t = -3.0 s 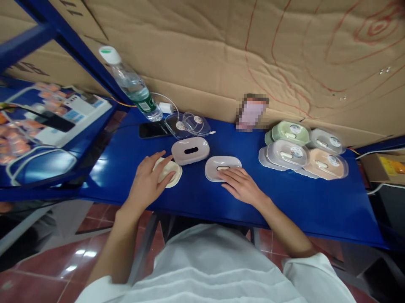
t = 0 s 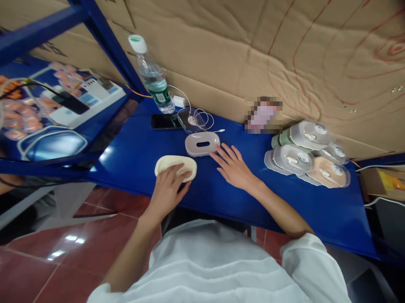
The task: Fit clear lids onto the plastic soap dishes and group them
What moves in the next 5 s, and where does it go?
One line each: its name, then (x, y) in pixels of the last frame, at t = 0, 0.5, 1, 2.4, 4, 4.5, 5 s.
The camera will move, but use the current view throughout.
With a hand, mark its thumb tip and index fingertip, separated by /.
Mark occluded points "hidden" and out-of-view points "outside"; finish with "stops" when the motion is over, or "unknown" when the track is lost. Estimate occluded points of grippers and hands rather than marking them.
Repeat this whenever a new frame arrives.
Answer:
lavender slotted soap dish shell: (202, 144) (199, 165) (198, 169) (201, 173) (348, 150) stops
cream soap dish tray: (175, 167) (196, 178) (197, 170) hidden hidden hidden hidden
clear lid with sticker: (191, 120) (191, 120) (190, 121) (201, 170) (352, 148) stops
lavender slotted soap dish shell: (293, 160) (293, 160) (293, 160) (293, 160) (293, 160) (292, 158) (272, 160)
clear lid with sticker: (297, 157) (297, 157) (297, 157) (297, 157) (297, 157) (296, 156) (274, 158)
left hand: (187, 182)/(190, 174) (190, 182)/(191, 168) (190, 183)/(194, 173) (189, 185)/(188, 169) (178, 174)/(179, 169) (182, 174)/(183, 167) (195, 183)/(200, 173)
right hand: (221, 167)/(209, 154) (211, 178)/(200, 174) (197, 147)/(194, 137) (206, 188)/(198, 169) (346, 154)/(384, 144) (296, 169)/(307, 157) (266, 173)/(268, 161)

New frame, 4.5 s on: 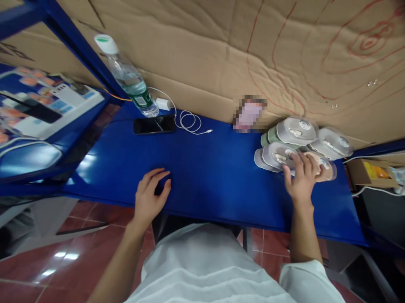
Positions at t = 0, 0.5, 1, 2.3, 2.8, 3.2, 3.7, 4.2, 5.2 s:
lavender slotted soap dish shell: (280, 156) (260, 159) (206, 161) (200, 149) (180, 150) (181, 144) stops
clear lid with sticker: (283, 153) (262, 156) (207, 154) (188, 122) stops
cream soap dish tray: hidden hidden hidden (201, 173) (189, 177) (186, 166) (179, 167) (168, 166) (168, 166)
lavender slotted soap dish shell: (263, 161) (263, 161) (263, 161) (263, 161) (263, 161) (271, 160) (247, 162) (214, 181) (217, 163)
clear lid with sticker: hidden hidden (272, 157) (272, 157) (272, 157) (273, 158) (249, 158) (217, 163) (216, 128)
left hand: (168, 181)/(169, 173) (183, 189)/(187, 177) (206, 164)/(211, 148) (197, 149)/(202, 146) (193, 158)/(197, 152) (190, 173)/(196, 166) (201, 178)/(204, 156) (213, 171)/(218, 164) (214, 173)/(221, 165)
right hand: (284, 166)/(293, 154) (255, 172)/(256, 160) (215, 174)/(222, 150) (216, 172)/(213, 161) (205, 183)/(202, 168) (249, 162)/(251, 150) (241, 171)/(242, 154) (217, 180)/(216, 168) (218, 183)/(212, 176)

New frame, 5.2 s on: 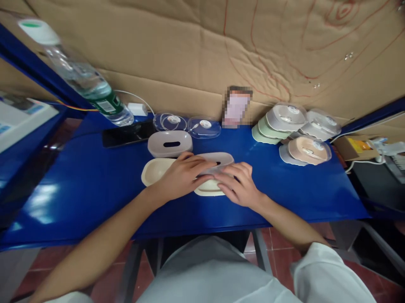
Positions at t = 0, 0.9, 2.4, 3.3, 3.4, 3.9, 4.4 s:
lavender slotted soap dish shell: (285, 119) (285, 119) (284, 120) (289, 111) (264, 117) (136, 121) (111, 114)
clear lid with sticker: (289, 114) (289, 114) (287, 115) (294, 106) (269, 112) (136, 111) (173, 121)
cream soap dish tray: (158, 172) (158, 172) (166, 183) (167, 179) stops
lavender slotted soap dish shell: (213, 163) (204, 152) (200, 146) stops
cream soap dish tray: (211, 187) (216, 175) (211, 171) stops
left hand: (212, 175)/(218, 164) (205, 170)/(214, 163) (181, 195)/(176, 175) (183, 192)/(171, 171) (194, 195)/(164, 160) (127, 123)/(105, 92) (96, 116)/(74, 88)
right hand: (219, 185)/(211, 179) (214, 189)/(206, 184) (284, 131)/(292, 104) (281, 128)/(293, 91) (259, 139)/(267, 96) (158, 116)/(144, 97) (175, 126)/(168, 114)

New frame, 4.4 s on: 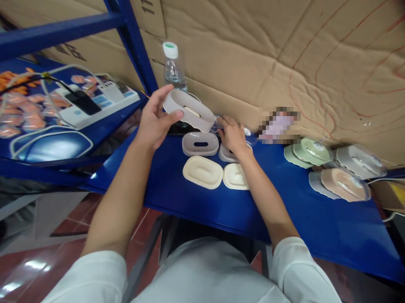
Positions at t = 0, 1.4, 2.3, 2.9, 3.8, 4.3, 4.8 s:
lavender slotted soap dish shell: (189, 110) (198, 131) (196, 141) stops
cream soap dish tray: (191, 112) (153, 141) (202, 171) (194, 171) stops
green slotted soap dish shell: (311, 151) (311, 151) (311, 151) (309, 151) (315, 152) (232, 193) (225, 194)
clear lid with sticker: (315, 149) (315, 149) (315, 149) (312, 149) (319, 150) (234, 187) (247, 131)
left hand: (182, 110)/(172, 88) (138, 144)/(144, 133) (204, 186)/(211, 171) (199, 188)/(203, 177) (237, 210)/(222, 173) (238, 211)/(232, 183) (233, 215)/(224, 185)
right hand: (221, 130)/(217, 118) (200, 138)/(198, 138) (277, 180)/(272, 167) (309, 156)/(315, 142) (304, 166)/(318, 141) (245, 213)/(241, 178) (248, 143)/(253, 131)

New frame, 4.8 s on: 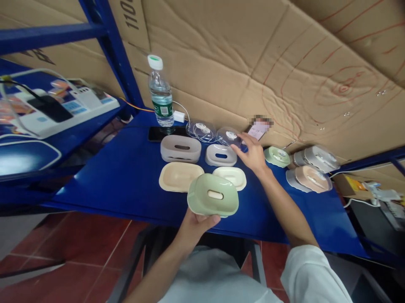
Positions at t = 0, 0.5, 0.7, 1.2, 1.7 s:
green slotted soap dish shell: (213, 195) (211, 196) (209, 196) (224, 154) (224, 155)
cream soap dish tray: (215, 195) (213, 196) (209, 195) (225, 192) (225, 187)
left hand: (221, 214)/(211, 187) (220, 214)/(209, 190) (221, 216)/(212, 192) (232, 207)/(211, 184) (229, 220)/(218, 204)
right hand: (231, 147)/(235, 136) (224, 181)/(214, 160) (227, 222)/(211, 195) (228, 161)/(223, 153) (238, 198)/(229, 194)

